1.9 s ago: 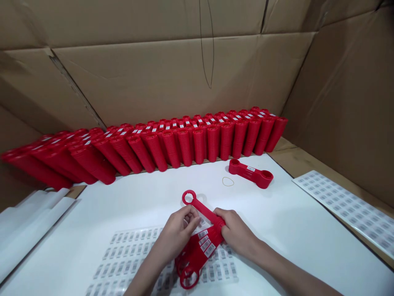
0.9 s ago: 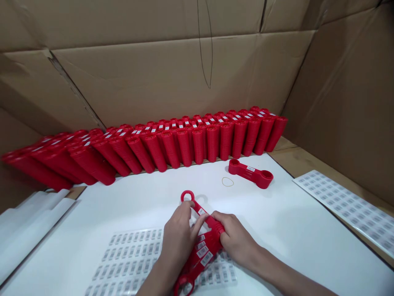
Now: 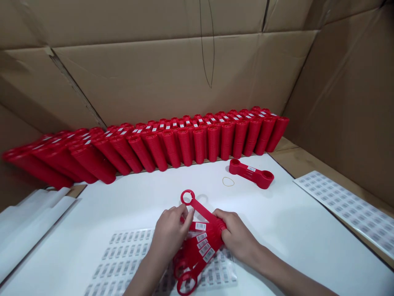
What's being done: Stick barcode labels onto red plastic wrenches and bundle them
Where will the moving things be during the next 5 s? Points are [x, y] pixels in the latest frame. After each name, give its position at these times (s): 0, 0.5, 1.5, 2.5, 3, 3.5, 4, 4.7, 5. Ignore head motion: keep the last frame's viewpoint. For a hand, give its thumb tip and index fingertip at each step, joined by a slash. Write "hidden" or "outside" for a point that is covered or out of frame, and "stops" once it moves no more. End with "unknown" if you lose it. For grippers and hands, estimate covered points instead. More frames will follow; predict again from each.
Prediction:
small bunch of red plastic wrenches: [199, 245] [200, 248] [200, 246] [198, 249] [198, 250] [199, 251] [198, 247] [198, 246] [196, 254]
sheet of barcode labels: [161, 266] [163, 270] [167, 265] [167, 266] [167, 266] [167, 266] [167, 266] [167, 266] [168, 275]
left hand: [189, 211]/[186, 222] [189, 233]/[195, 229] [196, 226]/[198, 224] [202, 213]/[197, 220] [202, 211]/[199, 218] [195, 208]/[186, 201] [185, 204]/[181, 202] [185, 215]/[187, 215] [186, 222]/[189, 225]
right hand: [224, 232]/[213, 231] [224, 234]/[214, 234] [224, 232]/[215, 233] [224, 235]/[214, 234] [222, 237]/[213, 235] stops

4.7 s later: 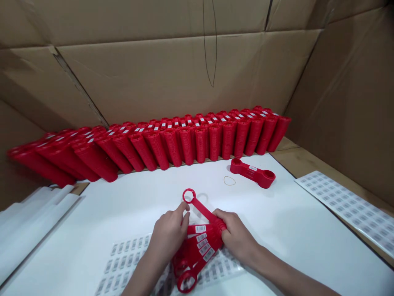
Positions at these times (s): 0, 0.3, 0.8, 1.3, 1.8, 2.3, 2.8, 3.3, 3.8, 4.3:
small bunch of red plastic wrenches: [199, 244] [197, 251] [197, 259] [199, 253] [201, 250] [202, 251] [202, 251] [201, 246] [199, 247] [199, 250]
left hand: [187, 214]/[188, 214] [187, 220]/[190, 223] [187, 230]/[192, 229] [191, 230]/[195, 227] [192, 228]/[194, 227] [193, 227]/[199, 225] [193, 230]/[201, 222] [196, 221]/[196, 227] [202, 211]/[198, 219] [203, 211]/[200, 218]
right hand: [222, 233]/[211, 232] [221, 236]/[211, 235] [219, 247]/[206, 243] [221, 235]/[210, 235] [221, 232]/[211, 233] [223, 233]/[212, 233] [220, 233]/[211, 234] [222, 229]/[212, 231] [225, 233]/[213, 232] [222, 234]/[213, 235]

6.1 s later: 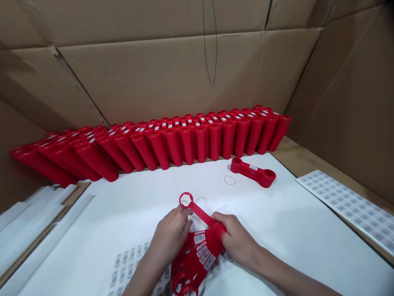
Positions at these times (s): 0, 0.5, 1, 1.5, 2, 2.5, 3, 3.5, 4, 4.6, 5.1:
small bunch of red plastic wrenches: [198, 251] [199, 254] [200, 248] [200, 247] [200, 247] [200, 245] [199, 249] [199, 250] [197, 242] [192, 185] [190, 188]
sheet of barcode labels: [171, 261] [173, 266] [173, 252] stops
left hand: [188, 220]/[192, 218] [188, 231]/[192, 228] [189, 223]/[196, 216] [191, 221]/[194, 218] [192, 221]/[193, 222] [202, 213]/[197, 220] [205, 210]/[200, 215] [206, 213]/[199, 216] [195, 193]/[190, 191] [182, 179]/[185, 176] [178, 179]/[181, 182]
right hand: [223, 236]/[210, 235] [220, 236]/[212, 237] [222, 233]/[212, 233] [221, 232]/[210, 231] [222, 232]/[209, 230] [224, 231]/[212, 230] [224, 234]/[212, 233] [224, 235]/[210, 234] [221, 226]/[209, 222] [213, 181]/[204, 175] [211, 185]/[203, 181]

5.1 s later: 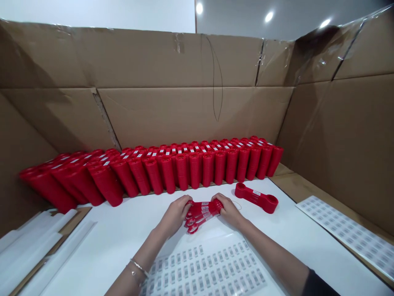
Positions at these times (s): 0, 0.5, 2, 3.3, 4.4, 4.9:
small bunch of red plastic wrenches: [201, 212] [201, 214] [202, 211] [201, 210] [188, 188] [183, 182]
thick stack of red plastic wrenches: [256, 197] [256, 197] [256, 197] [256, 197] [220, 192] [200, 205]
left hand: [190, 202]/[192, 206] [190, 200]/[194, 202] [194, 222]/[193, 215] [195, 219]/[197, 213] [183, 198]/[182, 192] [179, 194]/[180, 190]
right hand: [221, 209]/[213, 205] [220, 208]/[212, 205] [216, 208]/[210, 204] [208, 215]/[204, 206] [223, 197]/[218, 191] [209, 192]/[207, 183]

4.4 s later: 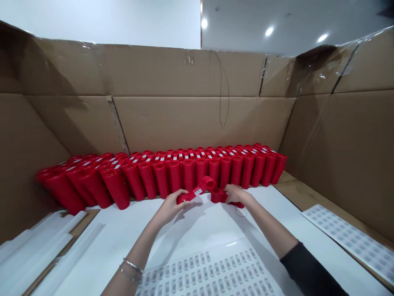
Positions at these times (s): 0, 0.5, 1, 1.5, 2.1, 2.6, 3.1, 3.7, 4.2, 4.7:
small bunch of red plastic wrenches: [196, 192] [192, 185] [203, 204] [205, 198] stops
thick stack of red plastic wrenches: [227, 197] [209, 209] [209, 209] [209, 209] [206, 208] stops
thin rubber band: [239, 211] [239, 211] [239, 211] [239, 211] [239, 211] [239, 211] [237, 212] [227, 190] [223, 190] [221, 197]
left hand: [192, 202]/[190, 196] [189, 197]/[189, 194] [200, 207]/[198, 213] [195, 209]/[195, 194] [196, 205]/[197, 196] [196, 203]/[196, 194] [196, 203]/[196, 197] [196, 211]/[195, 192] [195, 210]/[196, 196] [194, 210]/[195, 197]
right hand: [229, 202]/[224, 196] [216, 197]/[214, 187] [215, 205]/[214, 208] [215, 202]/[214, 202] [216, 210]/[212, 202] [238, 204]/[234, 197] [239, 213]/[239, 211] [230, 187]/[227, 186] [224, 199]/[219, 184] [218, 213]/[218, 199]

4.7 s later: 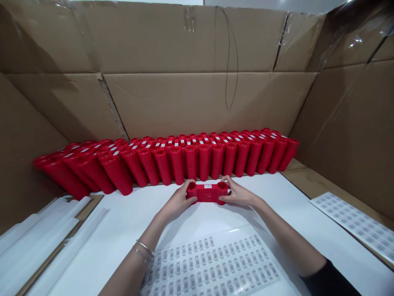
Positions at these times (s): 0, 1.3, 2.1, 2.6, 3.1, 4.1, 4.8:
small bunch of red plastic wrenches: [207, 187] [203, 187] [204, 172] [209, 190] [208, 213] [227, 193] [229, 194]
thick stack of red plastic wrenches: [207, 196] [205, 193] [212, 178] [227, 199] [230, 223] [219, 198] [235, 203]
thin rubber band: [227, 186] hidden [220, 167] [229, 164] [229, 175] [213, 173] hidden
left hand: [196, 197]/[196, 184] [197, 197]/[194, 183] [204, 191]/[201, 180] [220, 197]/[225, 188] [226, 205]/[233, 197] [217, 187]/[218, 181] [221, 172]/[225, 179]
right hand: [221, 200]/[221, 186] [228, 200]/[213, 183] [228, 178]/[225, 164] [242, 166]/[233, 163] [243, 175]/[233, 168] [226, 180]/[225, 164] [243, 196]/[226, 194]

